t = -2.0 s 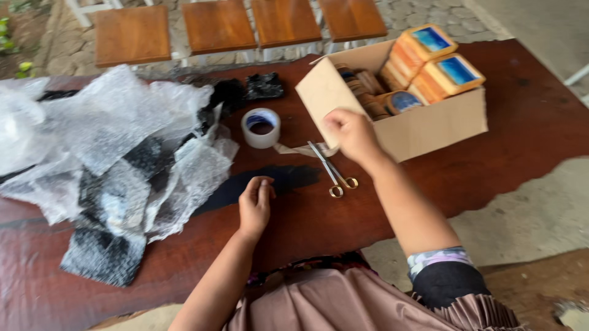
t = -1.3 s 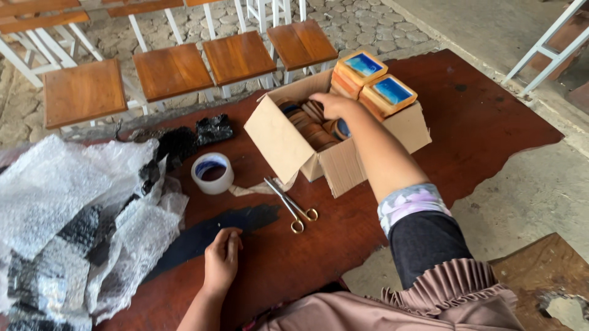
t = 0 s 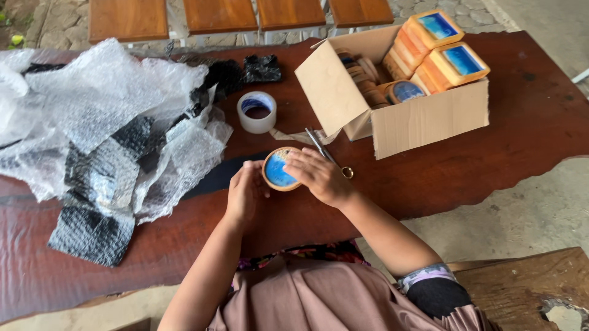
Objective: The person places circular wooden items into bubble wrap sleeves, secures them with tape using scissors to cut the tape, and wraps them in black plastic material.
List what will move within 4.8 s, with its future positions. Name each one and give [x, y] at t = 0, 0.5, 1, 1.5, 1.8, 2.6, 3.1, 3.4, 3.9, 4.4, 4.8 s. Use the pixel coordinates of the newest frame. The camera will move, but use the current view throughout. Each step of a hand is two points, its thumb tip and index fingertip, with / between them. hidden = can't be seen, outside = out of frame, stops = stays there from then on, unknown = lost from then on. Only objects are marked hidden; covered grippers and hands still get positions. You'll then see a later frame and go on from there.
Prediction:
round wooden coaster with blue resin face: [283, 169] [272, 174] stops
clear bubble wrap sheet: [115, 92] [115, 92] [115, 92] [114, 100] [134, 86] [149, 117] [195, 107] [216, 93] [237, 82] [278, 96] [294, 132]
tangled pile of clear and black bubble wrap: [106, 143] [106, 143] [106, 143] [106, 143] [103, 149] [88, 154] [102, 142] [101, 145] [85, 148] [83, 145] [49, 132]
left hand: [248, 164]/[268, 164] [257, 174]/[251, 166] [250, 173]/[246, 168] [216, 166]/[193, 157] [212, 164]/[193, 154] [119, 162]/[102, 152] [103, 120]/[75, 93] [97, 124]/[69, 87] [70, 144]/[11, 108] [206, 154]/[180, 121] [158, 145]/[131, 126]
right hand: [294, 170]/[282, 167] [298, 177]/[277, 162] [240, 153]/[235, 150] [149, 115]/[134, 112] [166, 106]/[164, 101] [185, 156]/[190, 161] [250, 112]/[245, 122] [273, 87]/[272, 93] [322, 76]/[320, 75] [373, 111]/[375, 106] [400, 121]/[399, 119]

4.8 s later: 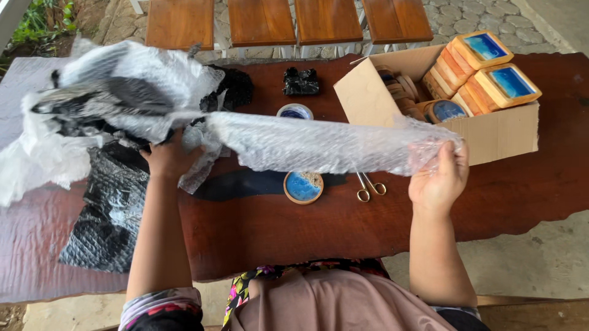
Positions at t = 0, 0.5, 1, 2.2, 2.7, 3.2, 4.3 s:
round wooden coaster with blue resin face: [303, 186] [303, 186] [303, 186] [303, 186] [303, 186] [304, 185] [362, 165]
clear bubble wrap sheet: [331, 144] [289, 188] [280, 215] [257, 194] [238, 213] [210, 206] [301, 196]
tangled pile of clear and black bubble wrap: [115, 129] [117, 133] [127, 139] stops
left hand: [203, 148]/[181, 128] [188, 126]/[190, 141] [190, 154]/[161, 153] [226, 188]/[219, 156] [288, 217]/[288, 174] [226, 194]/[219, 171] [291, 233]/[300, 212]
right hand: [447, 143]/[446, 140] [358, 205]/[358, 209] [367, 208]/[362, 192] [340, 174]/[336, 171] [309, 188]/[302, 180] [294, 209]/[291, 166] [356, 153]/[356, 143]

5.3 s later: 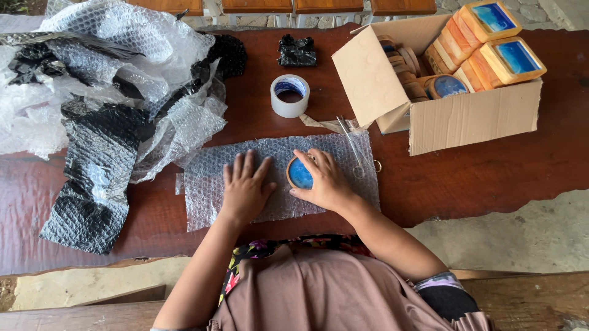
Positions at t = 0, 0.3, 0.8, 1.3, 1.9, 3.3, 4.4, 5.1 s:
round wooden coaster with blue resin face: [304, 172] [306, 166] [294, 168] [306, 163] [355, 156] [320, 182] [281, 178] [280, 178]
clear bubble wrap sheet: [279, 178] [279, 181] [279, 181] [280, 181] [258, 161] [284, 209] [280, 183] [280, 183]
left hand: [277, 183]/[270, 159] [254, 187]/[242, 164] [281, 186]/[273, 170] [258, 163]/[260, 148] [273, 179]/[278, 168] [244, 188]/[243, 184] [259, 180]/[259, 158] [257, 182]/[259, 158]
right hand: [295, 192]/[295, 151] [293, 182]/[298, 150] [307, 148]/[297, 155] [330, 144]/[319, 153] [381, 136]/[360, 135] [338, 164]/[328, 164] [285, 164]/[282, 160] [275, 196]/[272, 155]

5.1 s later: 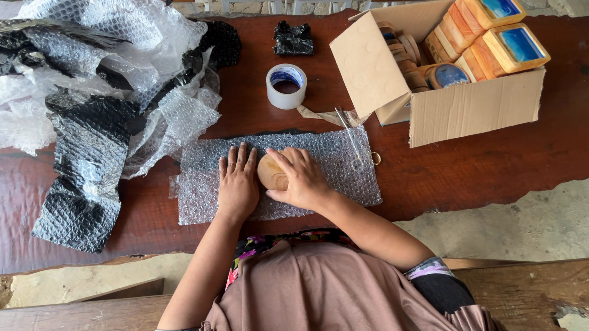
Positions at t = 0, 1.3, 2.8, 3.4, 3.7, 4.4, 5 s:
clear bubble wrap sheet: [277, 177] [275, 178] [253, 178] [252, 179] [252, 178] [253, 178] [243, 179]
left hand: [253, 175]/[255, 151] [288, 200]/[267, 158] [256, 175]/[243, 156] [250, 181]/[242, 155] [245, 182]/[239, 158] [267, 183]/[268, 174] [267, 188]/[265, 179]
right hand: [272, 191]/[268, 148] [358, 177]/[371, 171] [278, 168]/[271, 160] [275, 186]/[278, 153] [276, 193]/[273, 155] [305, 171]/[309, 166] [279, 173]/[280, 155]

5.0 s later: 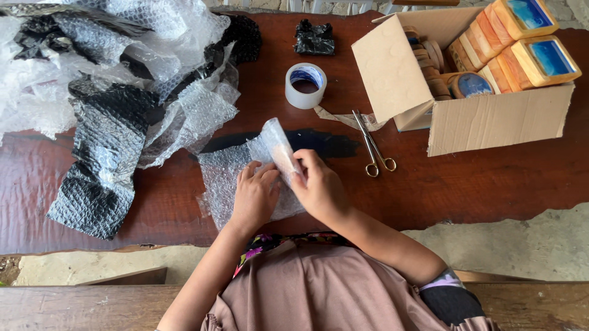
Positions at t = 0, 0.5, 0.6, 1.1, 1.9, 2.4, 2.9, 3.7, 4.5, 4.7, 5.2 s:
round wooden coaster with blue resin face: [286, 163] [283, 152] [282, 153] [302, 153] [310, 155] [306, 155] stops
clear bubble wrap sheet: [256, 175] [264, 171] [275, 173] [304, 166] [309, 168] [307, 168] [308, 165] [304, 154] stops
left hand: [279, 185]/[278, 177] [308, 185]/[303, 171] [312, 186]/[312, 168] [294, 202]/[294, 192] [298, 178]/[299, 160] [295, 185]/[294, 167] [301, 185]/[311, 174] [302, 171]/[300, 170] [299, 167]/[299, 164] [301, 168]/[302, 168] [303, 171]/[303, 171]
right hand: [294, 172]/[295, 154] [293, 166]/[288, 151] [291, 165]/[290, 160] [310, 169]/[308, 169] [313, 175]/[305, 134] [326, 168]/[311, 153] [331, 214]/[326, 205] [318, 148]/[320, 147] [314, 157]/[313, 147] [308, 157]/[310, 159] [311, 156]/[314, 163]

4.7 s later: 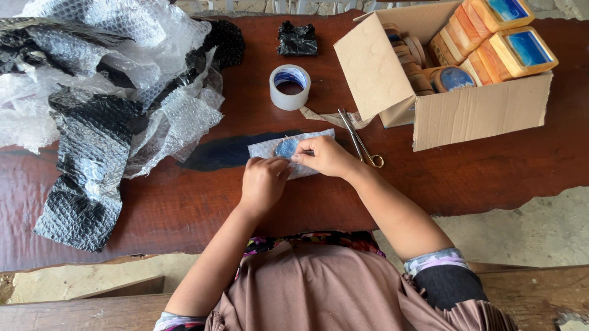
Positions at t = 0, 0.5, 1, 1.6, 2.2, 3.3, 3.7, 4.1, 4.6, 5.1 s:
round wooden coaster with blue resin face: [292, 152] [292, 154] [293, 155] [292, 154] [295, 152] [297, 156] [297, 156] [293, 156] [296, 156] [299, 167]
clear bubble wrap sheet: [292, 154] [292, 156] [293, 157] [293, 157] [295, 156] [295, 157] [295, 158] [292, 158] [296, 156] [301, 163]
left hand: [289, 170]/[289, 170] [291, 172]/[291, 172] [290, 174]/[292, 173] [285, 170]/[289, 164] [294, 160]/[292, 156] [295, 160]/[292, 154] [297, 159]/[293, 156] [292, 159]/[289, 156] [292, 157]/[285, 155] [300, 163]/[290, 164]
right hand: [294, 158]/[297, 160] [297, 157]/[301, 164] [300, 155]/[301, 159] [308, 158]/[305, 157] [361, 163]/[369, 149] [315, 159]/[319, 155] [311, 161]/[315, 154] [318, 162]/[330, 133] [310, 154]/[333, 132] [310, 158]/[315, 143]

